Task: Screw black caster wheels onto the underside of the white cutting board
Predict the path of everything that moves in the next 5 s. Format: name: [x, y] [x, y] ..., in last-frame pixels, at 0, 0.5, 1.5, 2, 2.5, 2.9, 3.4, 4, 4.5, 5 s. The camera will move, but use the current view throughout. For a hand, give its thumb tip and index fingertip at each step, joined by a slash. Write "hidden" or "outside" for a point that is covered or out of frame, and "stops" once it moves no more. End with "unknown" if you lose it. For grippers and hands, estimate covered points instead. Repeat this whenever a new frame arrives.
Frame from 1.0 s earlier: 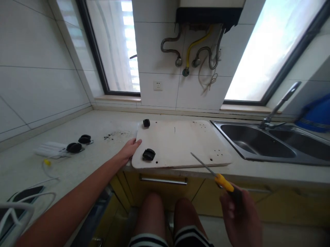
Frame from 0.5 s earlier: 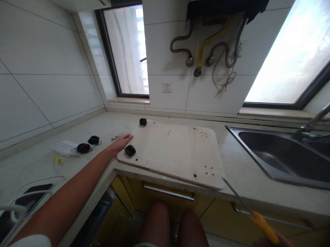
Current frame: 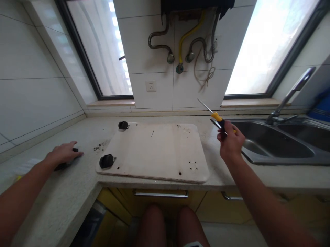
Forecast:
yellow and black screwdriver: [217, 117] [202, 118] [194, 120] [195, 121] [212, 115] [203, 103] [194, 108] [192, 109] [192, 109] [192, 113]
black caster wheel: [74, 151] [118, 122] [184, 127] [184, 127] [184, 128] [183, 128] [183, 128] [184, 128] [184, 128] [187, 129]
left hand: [91, 145]/[77, 144] [126, 124]/[118, 121] [185, 131]/[184, 122] [186, 132]/[184, 125] [186, 132]/[184, 126] [186, 132]/[183, 126] [186, 132]/[183, 125] [186, 132]/[184, 125] [187, 132]/[184, 123] [181, 124]/[182, 122]
right hand: [226, 118]/[222, 124] [206, 120]/[205, 122] [199, 121]/[199, 122] [200, 121]/[200, 122] [222, 108]/[220, 113] [198, 91]/[203, 93] [188, 97]/[193, 98] [186, 99]/[189, 100] [185, 100]/[189, 101] [189, 101]/[196, 106]

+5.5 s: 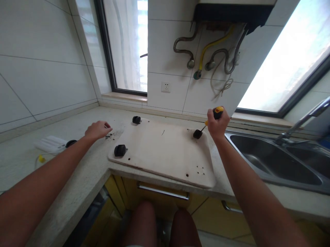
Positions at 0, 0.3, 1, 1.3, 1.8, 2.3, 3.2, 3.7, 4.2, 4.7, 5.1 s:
yellow and black screwdriver: [208, 122] [207, 120] [211, 123] [210, 123] [217, 127] [224, 130] [225, 135] [221, 134] [218, 135] stops
small black screw: hidden hidden hidden hidden hidden hidden [202, 138] [201, 137] [199, 136] [192, 133] [194, 130]
left hand: [115, 128]/[110, 129] [109, 139]/[107, 140] [120, 125]/[119, 123] [162, 118]/[159, 118] [206, 139]/[203, 138] [201, 140]/[201, 139] [202, 139]/[199, 137] [204, 139]/[198, 136] [203, 138]/[196, 136] [202, 140]/[197, 131] [199, 137]/[197, 130]
right hand: [209, 107]/[212, 113] [207, 107]/[210, 109] [211, 109]/[214, 110] [212, 109]/[214, 113] [224, 117]/[223, 121] [241, 122]/[234, 126] [243, 124]/[234, 131] [238, 123]/[230, 130] [234, 126]/[226, 128] [228, 128]/[222, 128] [227, 130]/[221, 130]

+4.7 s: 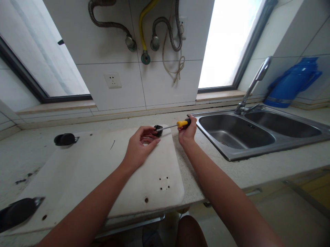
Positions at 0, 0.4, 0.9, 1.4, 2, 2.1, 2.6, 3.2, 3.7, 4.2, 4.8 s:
yellow and black screwdriver: [181, 124] [183, 124] [186, 117] [186, 117] [185, 120] [186, 120] [186, 120] [188, 120] [186, 120] [184, 121] [165, 115]
black caster wheel: [158, 130] [155, 132] [153, 131] [153, 131] [153, 131] [153, 131] [150, 131] [152, 132] stops
small black screw: [156, 130] [159, 126] [158, 114] [162, 122] [162, 127] [163, 128] [163, 129] [162, 129] [162, 130] [163, 132] [162, 135]
left hand: [161, 139]/[154, 129] [160, 136]/[156, 127] [158, 135]/[153, 125] [157, 137]/[152, 128] [158, 136]/[150, 128] [158, 136]/[150, 128] [154, 136]/[153, 126] [157, 137]/[155, 127] stops
right hand: [191, 113]/[186, 115] [191, 115]/[186, 117] [200, 109]/[192, 113] [201, 107]/[197, 113] [202, 109]/[195, 114] [202, 109]/[196, 114] [204, 108]/[196, 115] [206, 108]/[198, 115] [203, 108]/[195, 114] [198, 110]/[193, 113] [153, 100]/[160, 98]

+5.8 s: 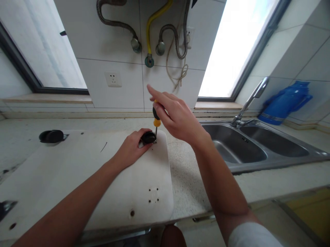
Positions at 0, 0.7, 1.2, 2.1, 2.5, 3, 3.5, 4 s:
yellow and black screwdriver: [157, 121] [157, 120] [163, 121] [159, 121] [161, 122] [167, 117] [165, 119] [195, 165]
left hand: [152, 142]/[152, 132] [152, 142]/[151, 132] [152, 142]/[151, 132] [150, 141]/[150, 129] [149, 140]/[150, 128] [149, 141]/[149, 132] [151, 142]/[150, 132] [145, 135]/[144, 126]
right hand: [152, 104]/[145, 88] [148, 110]/[145, 87] [159, 108]/[159, 95] [153, 112]/[149, 100] [156, 113]/[147, 96] [164, 94]/[169, 92] [164, 100]/[169, 99] [208, 170]/[210, 167]

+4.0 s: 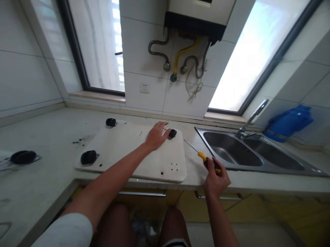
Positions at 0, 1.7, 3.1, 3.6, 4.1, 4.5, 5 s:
yellow and black screwdriver: [202, 156] hidden [225, 219] [211, 177] [204, 122] [187, 118] [186, 118]
small black screw: hidden hidden [172, 198] [175, 162] [188, 131] [182, 125] [180, 127]
left hand: [169, 130]/[168, 124] [77, 144]/[76, 146] [173, 202]/[170, 195] [179, 164]/[174, 159] [176, 142]/[180, 129] [173, 138]/[178, 129] [170, 138]/[175, 129]

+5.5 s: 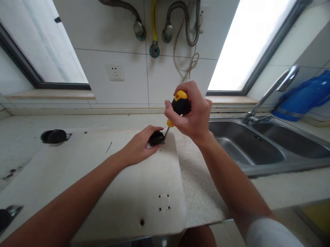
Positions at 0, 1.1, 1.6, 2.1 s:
yellow and black screwdriver: [171, 121] [169, 125] [165, 127] [166, 129]
right hand: [168, 103]/[174, 98] [164, 101]/[170, 101] [164, 103]/[151, 95] [162, 109]/[154, 95]

